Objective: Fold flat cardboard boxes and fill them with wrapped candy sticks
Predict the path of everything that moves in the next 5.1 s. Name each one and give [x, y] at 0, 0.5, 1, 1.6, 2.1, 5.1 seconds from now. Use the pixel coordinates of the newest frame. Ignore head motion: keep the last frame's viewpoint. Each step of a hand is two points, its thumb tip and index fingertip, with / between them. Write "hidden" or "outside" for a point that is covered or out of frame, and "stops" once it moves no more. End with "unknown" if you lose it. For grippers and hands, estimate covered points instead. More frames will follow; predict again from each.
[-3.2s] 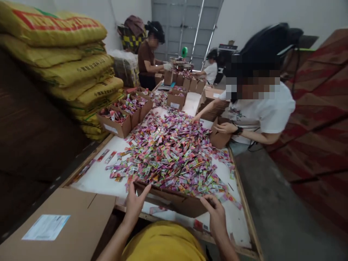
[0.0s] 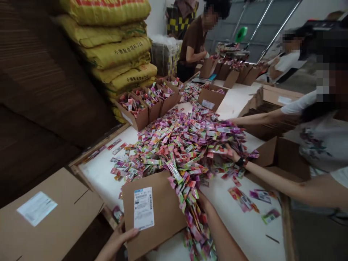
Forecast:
brown cardboard box with white label: [154, 212] [163, 220] [130, 243] [161, 240] [166, 242] [116, 105]
bunch of wrapped candy sticks: hidden [185, 198] [148, 227] [168, 229] [173, 234] [115, 101]
left hand: [136, 226]/[137, 213] [165, 238]/[169, 223] [146, 230]/[152, 175] [157, 210]/[170, 201] [170, 224]/[175, 216] [125, 117]/[126, 121]

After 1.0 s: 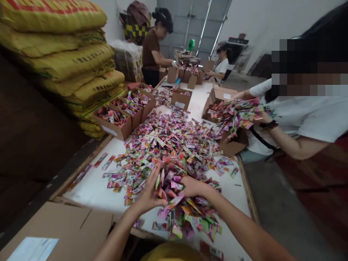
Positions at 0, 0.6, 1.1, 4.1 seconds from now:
brown cardboard box with white label: [169, 199] [180, 201] [183, 203] [101, 120]
bunch of wrapped candy sticks: [175, 188] [184, 192] [186, 196] [100, 116]
left hand: [168, 203]/[159, 168] [168, 193]/[175, 183] [179, 200]/[180, 194] [109, 129]/[109, 133]
right hand: [177, 195]/[171, 187] [192, 209]/[190, 192] [192, 193]/[188, 185] [118, 132]/[115, 128]

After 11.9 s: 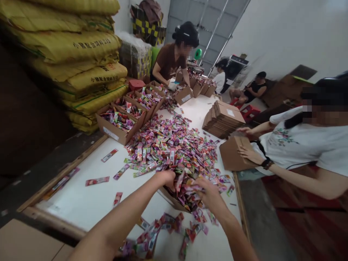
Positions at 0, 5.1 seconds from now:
brown cardboard box with white label: [178, 194] [109, 131]
brown cardboard box with white label: [30, 245] outside
bunch of wrapped candy sticks: [186, 188] [112, 120]
right hand: [196, 190]/[191, 185] [117, 225]/[117, 221]

